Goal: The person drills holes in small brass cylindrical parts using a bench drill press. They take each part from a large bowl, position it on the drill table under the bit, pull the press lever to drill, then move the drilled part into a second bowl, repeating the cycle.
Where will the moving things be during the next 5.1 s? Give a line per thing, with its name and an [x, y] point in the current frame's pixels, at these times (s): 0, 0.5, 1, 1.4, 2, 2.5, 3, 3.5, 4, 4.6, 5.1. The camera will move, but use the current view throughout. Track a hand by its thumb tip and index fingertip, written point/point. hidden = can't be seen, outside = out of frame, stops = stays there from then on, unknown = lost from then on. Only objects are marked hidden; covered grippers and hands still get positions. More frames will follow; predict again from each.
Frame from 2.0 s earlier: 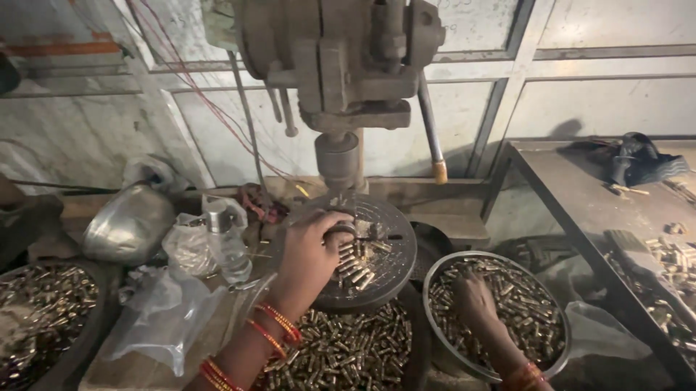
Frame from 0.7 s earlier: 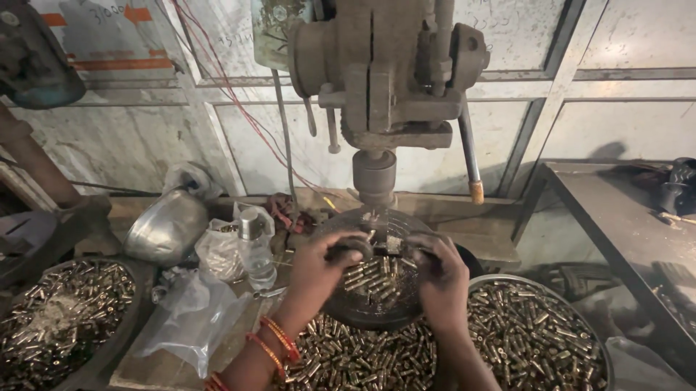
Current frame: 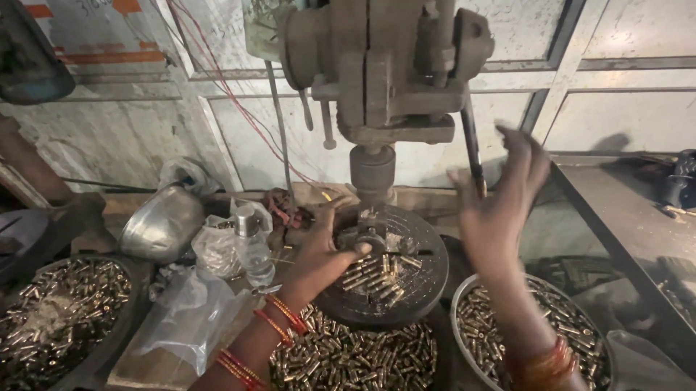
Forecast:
round steel jig holder: [370, 243] [377, 254] [364, 244] [356, 255] [377, 259] [376, 256] [348, 249] [366, 248] [363, 245] [368, 247] [360, 252]
drill press lever with orange tip: [471, 143] [476, 114] [467, 144] [467, 144] [467, 144] [467, 144] [467, 144] [467, 144] [467, 144] [461, 113] [464, 146]
left hand: [375, 248]/[350, 201] [382, 255]/[353, 211] [367, 247]/[374, 232] [360, 261]/[365, 246] [373, 265]/[387, 246] [373, 256]/[383, 246] [352, 253]/[355, 244] [359, 249]/[357, 240] [369, 245]/[345, 201] [365, 248]/[339, 213] [371, 255]/[374, 245]
right hand: [456, 167]/[501, 128] [461, 115]/[466, 100] [477, 316]/[471, 314] [483, 271]/[487, 269] [413, 245]/[406, 264] [410, 256]/[400, 243] [417, 261]/[404, 244] [418, 274]/[403, 247] [446, 170]/[489, 128] [434, 126]/[446, 105] [473, 313]/[465, 298]

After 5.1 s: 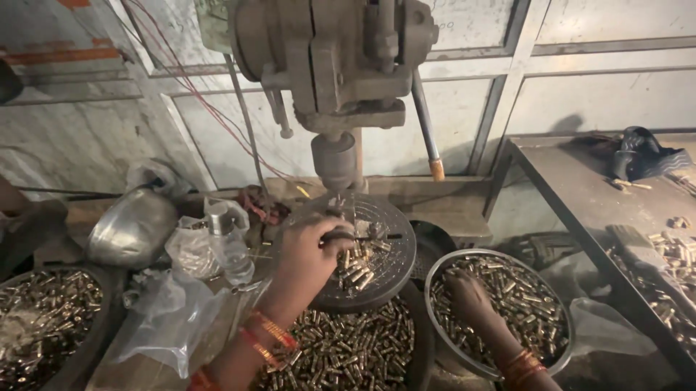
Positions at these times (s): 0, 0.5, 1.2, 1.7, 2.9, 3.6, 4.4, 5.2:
small brass cylinder: hidden hidden hidden hidden hidden [388, 235] [367, 236] hidden
left hand: [348, 239]/[352, 229] [337, 246]/[348, 234] [344, 243]/[342, 240] [339, 235]/[311, 196] [345, 233]/[354, 219] [350, 245]/[362, 228] [345, 240]/[352, 232] [341, 226]/[313, 199]
right hand: [451, 290]/[442, 276] [446, 248]/[453, 231] [380, 245]/[370, 232] [399, 238]/[394, 229] [452, 291]/[452, 294] [399, 236]/[398, 234] [392, 237]/[380, 226] [386, 257]/[371, 237]

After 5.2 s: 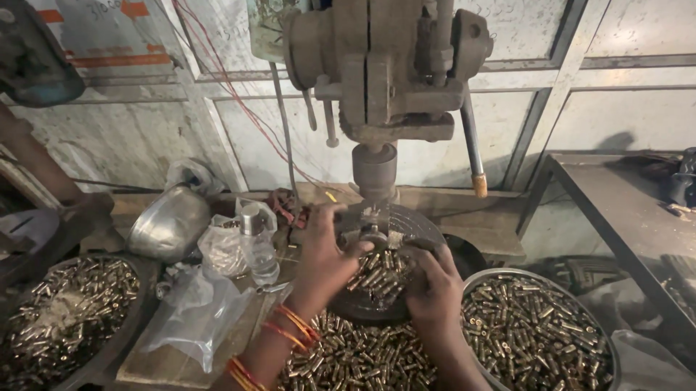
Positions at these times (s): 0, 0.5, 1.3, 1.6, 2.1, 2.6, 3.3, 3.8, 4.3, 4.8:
round steel jig holder: [372, 240] [374, 248] [368, 246] [365, 261] [368, 254] [381, 255] [374, 247] [369, 241] [367, 245] [372, 248]
drill press lever with orange tip: [472, 144] [476, 112] [470, 146] [470, 146] [470, 146] [470, 146] [470, 146] [463, 121] [469, 110] [472, 148]
small brass cylinder: hidden hidden hidden hidden [428, 258] [399, 254] hidden hidden hidden hidden
left hand: [372, 238]/[345, 209] [377, 252]/[350, 205] [377, 250]/[375, 231] [372, 269]/[374, 256] [370, 258]/[382, 246] [378, 264]/[390, 241] [360, 256]/[371, 234] [371, 244]/[350, 196] [375, 249]/[350, 211] [384, 254]/[381, 242]
right hand: [417, 273]/[403, 251] [455, 126]/[464, 99] [476, 315]/[461, 306] [467, 316]/[464, 308] [438, 266]/[436, 257] [417, 260]/[407, 247] [425, 277]/[409, 249] [443, 145]/[473, 105] [442, 117]/[450, 102] [464, 312]/[462, 304]

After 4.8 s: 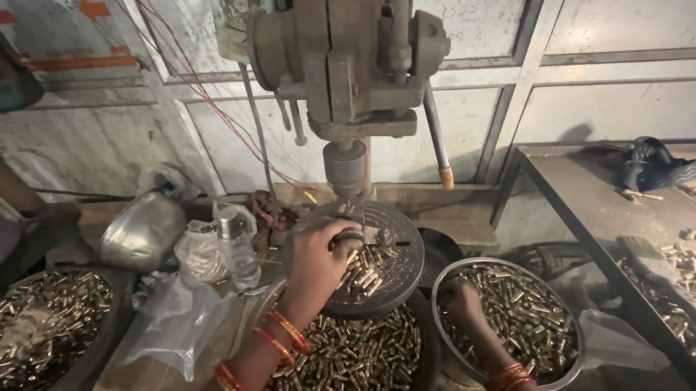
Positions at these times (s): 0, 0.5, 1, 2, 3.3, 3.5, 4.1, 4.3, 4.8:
round steel jig holder: [349, 237] [343, 245] [339, 233] [353, 247] [328, 241] [327, 238] [377, 264] [374, 264] [346, 245]
drill press lever with orange tip: [436, 138] [436, 138] [436, 138] [450, 110] [438, 140] stops
left hand: [360, 242]/[357, 231] [341, 247]/[352, 233] [348, 243]/[350, 233] [355, 248]/[331, 203] [332, 246]/[340, 240] [332, 240]/[340, 231] [379, 268]/[387, 249] [373, 267]/[385, 251] [340, 245]/[345, 237]
right hand: [441, 295]/[439, 288] [402, 247]/[395, 238] [390, 246]/[379, 226] [424, 105]/[435, 96] [447, 298]/[441, 291] [445, 297]/[438, 293] [413, 265]/[410, 258] [400, 262]/[394, 257] [396, 263]/[388, 249]

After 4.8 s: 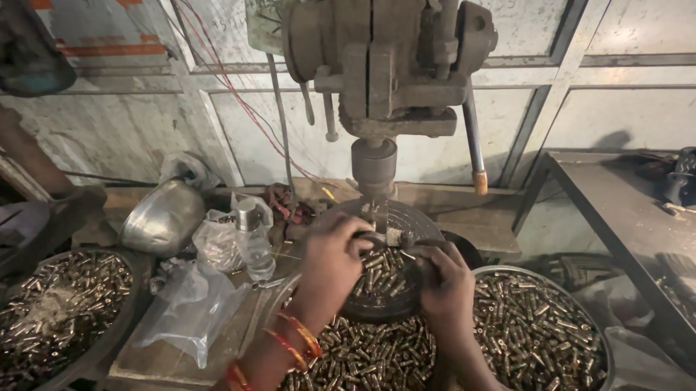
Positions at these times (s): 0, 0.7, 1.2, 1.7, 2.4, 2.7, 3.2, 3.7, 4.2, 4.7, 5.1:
round steel jig holder: [369, 240] [375, 233] [373, 234] [376, 243] [367, 237] [396, 256] [381, 252] [385, 261] [369, 241] [371, 236] [375, 260]
drill press lever with orange tip: [473, 141] [475, 107] [471, 119] [477, 140] [477, 140] [477, 140] [477, 140] [477, 140] [477, 140] [477, 140] [489, 114]
small brass cylinder: hidden hidden hidden hidden hidden [417, 257] [401, 248] [401, 259] hidden hidden hidden
left hand: [363, 240]/[369, 232] [378, 233]/[355, 192] [377, 234]/[365, 212] [386, 251]/[387, 236] [365, 238]/[373, 229] [396, 261]/[403, 243] [378, 258]/[383, 246] [383, 268]/[385, 258] [368, 241]/[371, 233] [374, 239]/[350, 195] [380, 262]/[354, 215]
right hand: [419, 262]/[413, 247] [452, 115]/[463, 97] [453, 142]/[455, 122] [491, 312]/[486, 302] [499, 266]/[490, 266] [430, 257]/[423, 251] [420, 248]/[416, 250] [413, 252]/[410, 256] [412, 258]/[405, 243] [462, 227]/[461, 225] [456, 109]/[478, 91]

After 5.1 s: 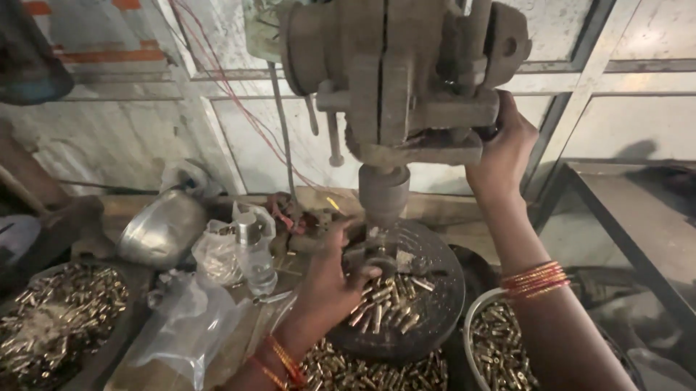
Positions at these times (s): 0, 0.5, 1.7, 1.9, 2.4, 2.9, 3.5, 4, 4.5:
round steel jig holder: [380, 264] [367, 248] [392, 271] [382, 264] [371, 246] [373, 262] [380, 249] [358, 259] [382, 258]
drill press lever with orange tip: [495, 116] [480, 145] [480, 145] [480, 145] [480, 145] [491, 118] [479, 147] stops
left hand: [385, 267]/[358, 218] [374, 252]/[367, 229] [390, 275]/[403, 261] [383, 275]/[390, 259] [375, 244]/[344, 209] [376, 268]/[352, 211] [390, 255]/[386, 232] [363, 265]/[367, 248] [378, 261]/[395, 243]
right hand: [460, 112]/[483, 93] [448, 210]/[448, 190] [428, 266]/[416, 264] [416, 265]/[409, 257] [419, 265]/[414, 254] [458, 111]/[476, 103] [466, 252]/[463, 249] [488, 288]/[486, 277] [417, 266]/[419, 259]

